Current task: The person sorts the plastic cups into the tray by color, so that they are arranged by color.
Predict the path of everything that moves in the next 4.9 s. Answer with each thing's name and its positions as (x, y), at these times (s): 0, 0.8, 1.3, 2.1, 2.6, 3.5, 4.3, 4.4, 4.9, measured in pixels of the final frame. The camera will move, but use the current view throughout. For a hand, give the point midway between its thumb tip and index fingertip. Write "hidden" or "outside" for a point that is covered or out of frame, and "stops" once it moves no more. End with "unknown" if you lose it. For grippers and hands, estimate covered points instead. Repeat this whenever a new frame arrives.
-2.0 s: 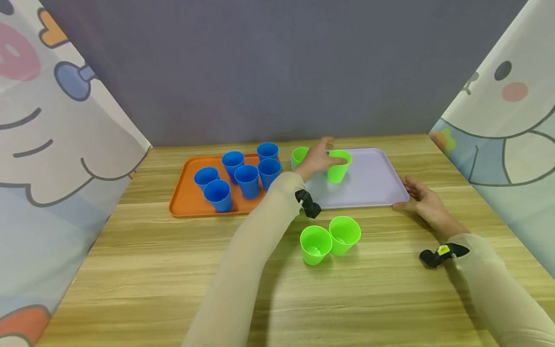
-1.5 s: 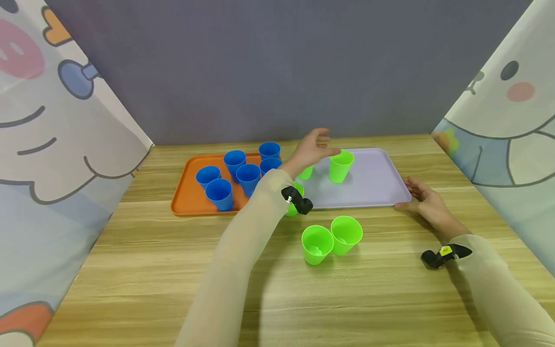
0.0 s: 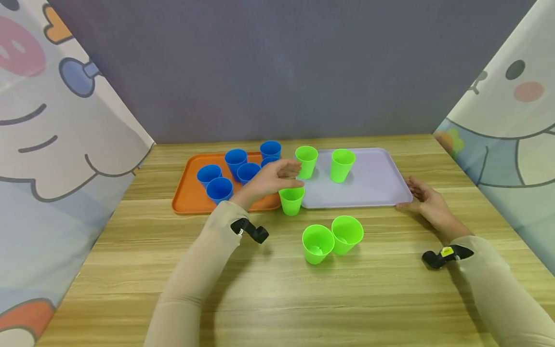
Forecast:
green plastic cup: (291, 200) (291, 200) (291, 197) (293, 197) (300, 191) (328, 182) (350, 184) (354, 184) (359, 184)
left hand: (303, 173) (289, 191) (287, 193) (289, 193) (298, 186) (328, 178) (352, 180) (355, 180) (363, 180)

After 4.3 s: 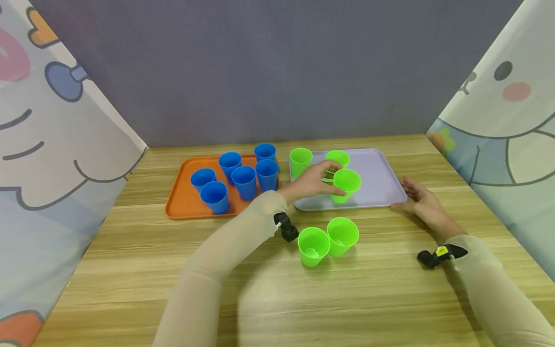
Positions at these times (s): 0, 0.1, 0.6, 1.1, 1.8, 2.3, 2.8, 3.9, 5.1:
left hand: (347, 182) (350, 182) (358, 181) (358, 180) (357, 177) (351, 179) (337, 185) (309, 219) (316, 249)

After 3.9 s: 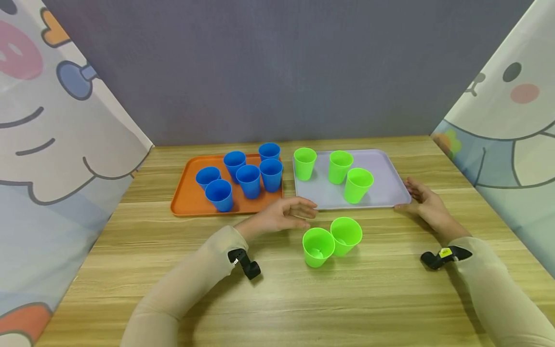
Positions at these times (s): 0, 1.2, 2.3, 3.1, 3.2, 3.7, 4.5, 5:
green plastic cup: (318, 247) (319, 247) (315, 223) (323, 198) (324, 195) (325, 188) (325, 182) (323, 179)
left hand: (312, 218) (319, 249) (315, 223) (323, 194) (324, 191) (327, 183) (327, 175) (326, 171)

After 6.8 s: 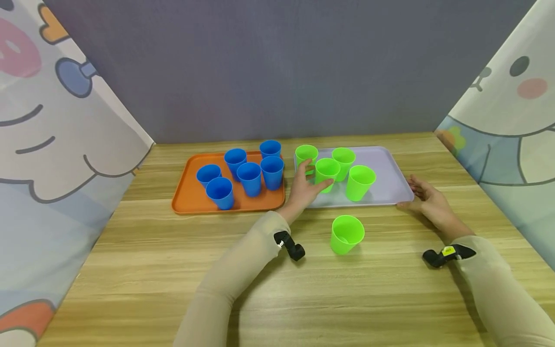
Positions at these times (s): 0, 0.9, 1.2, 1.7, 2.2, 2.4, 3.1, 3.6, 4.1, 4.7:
green plastic cup: (347, 234) (347, 234) (347, 234) (347, 234) (348, 235) (348, 235) (346, 234) (336, 223) (324, 210) (313, 196)
left hand: (322, 168) (321, 187) (329, 202) (343, 229) (349, 233) (350, 233) (349, 231) (338, 220) (326, 207) (314, 191)

